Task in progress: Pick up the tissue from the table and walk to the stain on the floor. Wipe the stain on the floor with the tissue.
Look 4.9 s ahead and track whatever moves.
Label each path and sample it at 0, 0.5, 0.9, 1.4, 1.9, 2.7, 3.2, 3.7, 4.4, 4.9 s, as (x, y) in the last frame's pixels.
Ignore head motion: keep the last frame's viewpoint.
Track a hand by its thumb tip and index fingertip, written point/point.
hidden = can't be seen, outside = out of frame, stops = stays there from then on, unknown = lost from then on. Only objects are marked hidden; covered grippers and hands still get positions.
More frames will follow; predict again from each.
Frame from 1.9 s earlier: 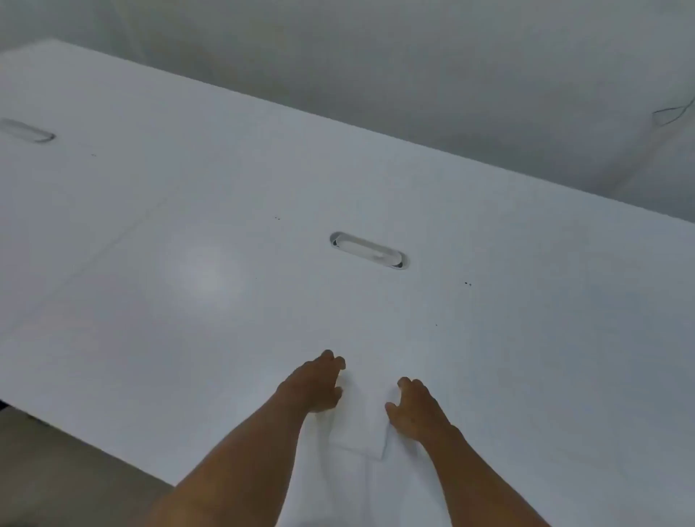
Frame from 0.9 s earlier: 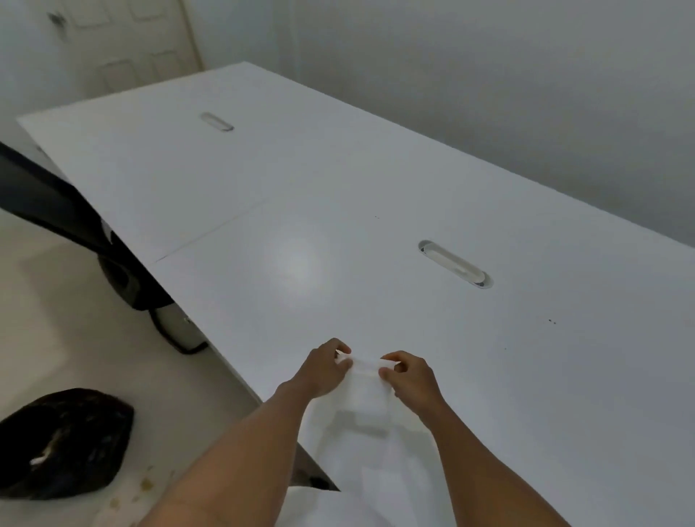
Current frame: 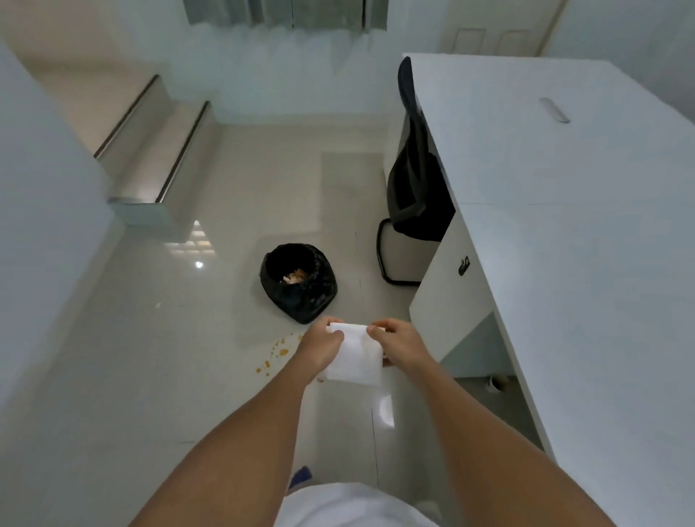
white paper tissue: (354, 354) (302, 329) (307, 318) (311, 335) (312, 347) (316, 353) (324, 351) (329, 357) (329, 356) (327, 368)
left hand: (335, 336)/(344, 325) (286, 315)/(286, 310) (285, 283)/(300, 301) (304, 339)/(306, 329) (303, 342)/(301, 339) (309, 343)/(306, 341) (319, 352)/(319, 344) (324, 361)/(323, 350) (289, 398)/(265, 384) (289, 405)/(266, 385)
right hand: (370, 329)/(370, 326) (315, 307)/(310, 303) (315, 298)/(311, 295) (317, 327)/(317, 326) (321, 344)/(321, 341) (322, 347)/(322, 344) (327, 348)/(328, 337) (332, 361)/(332, 349) (320, 367)/(326, 352) (317, 380)/(325, 362)

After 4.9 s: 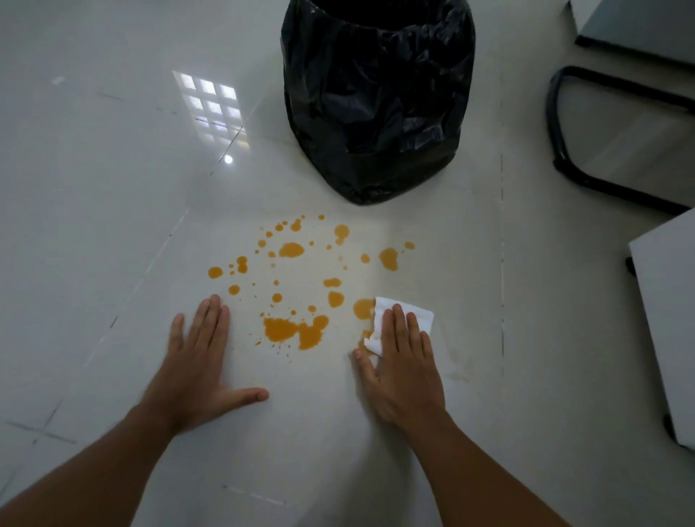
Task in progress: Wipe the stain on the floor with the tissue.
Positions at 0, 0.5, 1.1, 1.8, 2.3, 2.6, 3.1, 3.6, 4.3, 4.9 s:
white paper tissue: (400, 325) (440, 332) (351, 323) (348, 311) (267, 316) (251, 317) (229, 330) (264, 366) (298, 340) (409, 281)
left hand: (266, 393)/(223, 316) (266, 391)/(223, 316) (252, 400)/(209, 318) (252, 400)/(206, 317) (238, 403)/(188, 315) (236, 404)/(189, 317) (236, 402)/(190, 318) (235, 402)/(189, 314) (236, 396)/(189, 312) (236, 384)/(194, 315)
right hand: (361, 348)/(394, 307) (396, 344)/(446, 325) (301, 353)/(349, 314) (298, 338)/(345, 294) (238, 357)/(256, 300) (233, 361)/(237, 308) (233, 356)/(211, 338) (281, 398)/(252, 384) (302, 375)/(280, 351) (371, 307)/(396, 272)

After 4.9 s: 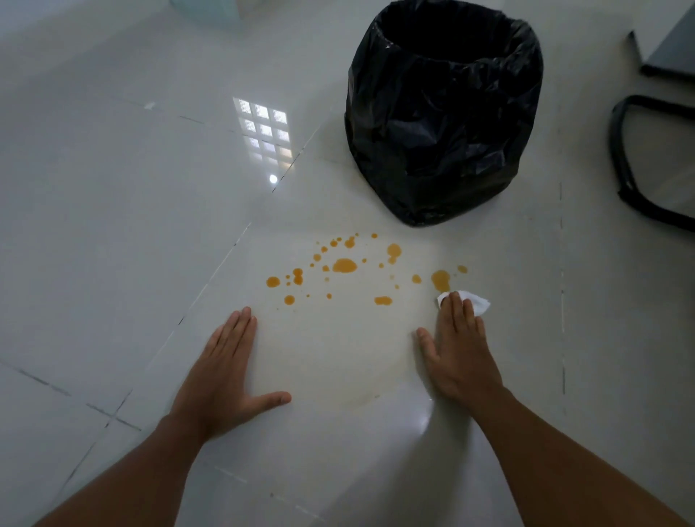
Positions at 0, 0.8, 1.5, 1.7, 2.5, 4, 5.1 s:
white paper tissue: (464, 305) (432, 270) (359, 297) (340, 321) (432, 342) (402, 408) (391, 373)
left hand: (288, 392)/(252, 321) (285, 381)/(249, 321) (287, 392)/(247, 322) (287, 403)/(249, 323) (291, 409)/(254, 327) stops
right hand: (423, 329)/(450, 296) (406, 293)/(422, 258) (359, 312)/(360, 279) (343, 342)/(331, 312) (409, 371)/(436, 327) (410, 441)/(396, 400) (402, 366)/(411, 345)

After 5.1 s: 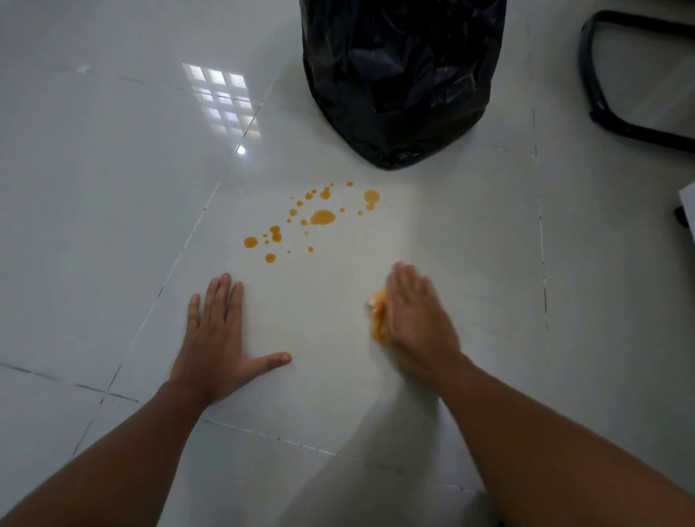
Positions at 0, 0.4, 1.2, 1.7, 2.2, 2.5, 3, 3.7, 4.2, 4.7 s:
white paper tissue: (381, 315) (408, 315) (379, 225) (374, 194) (298, 191) (272, 199) (224, 232) (254, 266) (237, 255) (303, 200)
left hand: (288, 355)/(238, 289) (287, 351)/(237, 289) (266, 299)/(211, 251) (265, 295)/(215, 255) (267, 293)/(216, 252) (264, 292)/(206, 250) (264, 297)/(200, 253) (265, 320)/(204, 255) (265, 317)/(208, 260) (265, 315)/(209, 261)
right hand: (390, 306)/(397, 287) (406, 348)/(402, 316) (371, 241)/(379, 215) (363, 210)/(376, 188) (292, 210)/(297, 184) (280, 206)/(277, 184) (230, 237)/(218, 227) (273, 282)/(250, 265) (248, 289)/(236, 255) (297, 217)/(302, 192)

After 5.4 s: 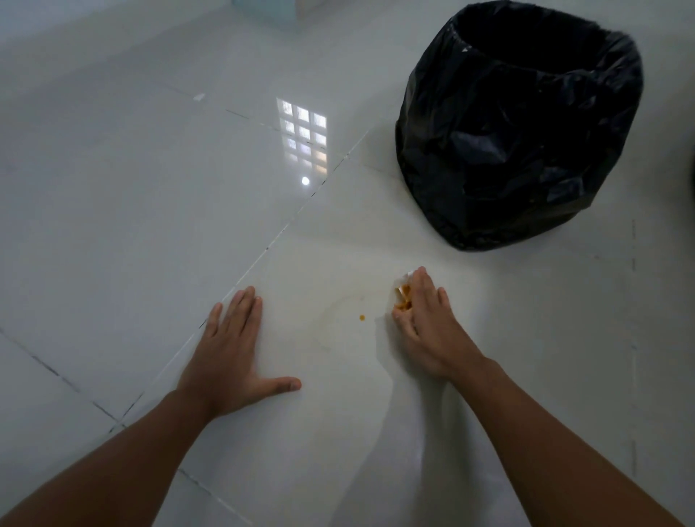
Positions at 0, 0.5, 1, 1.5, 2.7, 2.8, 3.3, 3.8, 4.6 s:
white paper tissue: (406, 291) (368, 276) (315, 305) (335, 347) (379, 306) (421, 310) (377, 301) (442, 389) (359, 291)
right hand: (396, 310)/(415, 273) (348, 312)/(356, 274) (321, 325)/(314, 290) (352, 366)/(334, 335) (382, 329)/(386, 291) (421, 332)/(430, 298) (370, 332)/(376, 295) (443, 414)/(448, 375) (360, 321)/(360, 286)

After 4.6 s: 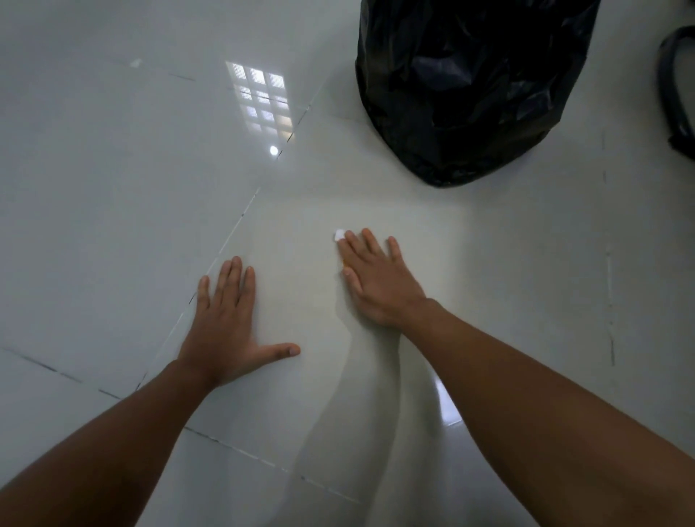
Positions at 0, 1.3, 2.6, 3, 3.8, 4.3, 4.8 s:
white paper tissue: (342, 241) (534, 356) (385, 320) (388, 385) (342, 325) (491, 325) (445, 296)
left hand: (295, 345)/(247, 272) (308, 359)/(262, 289) (306, 356)/(262, 289) (309, 355)/(262, 289) (310, 366)/(264, 287) (310, 361)/(264, 288) (310, 359)/(265, 289)
right hand: (348, 270)/(343, 237) (522, 381)/(542, 351) (399, 351)/(387, 313) (412, 408)/(391, 364) (354, 360)/(346, 323) (483, 345)/(502, 316) (476, 292)/(474, 265)

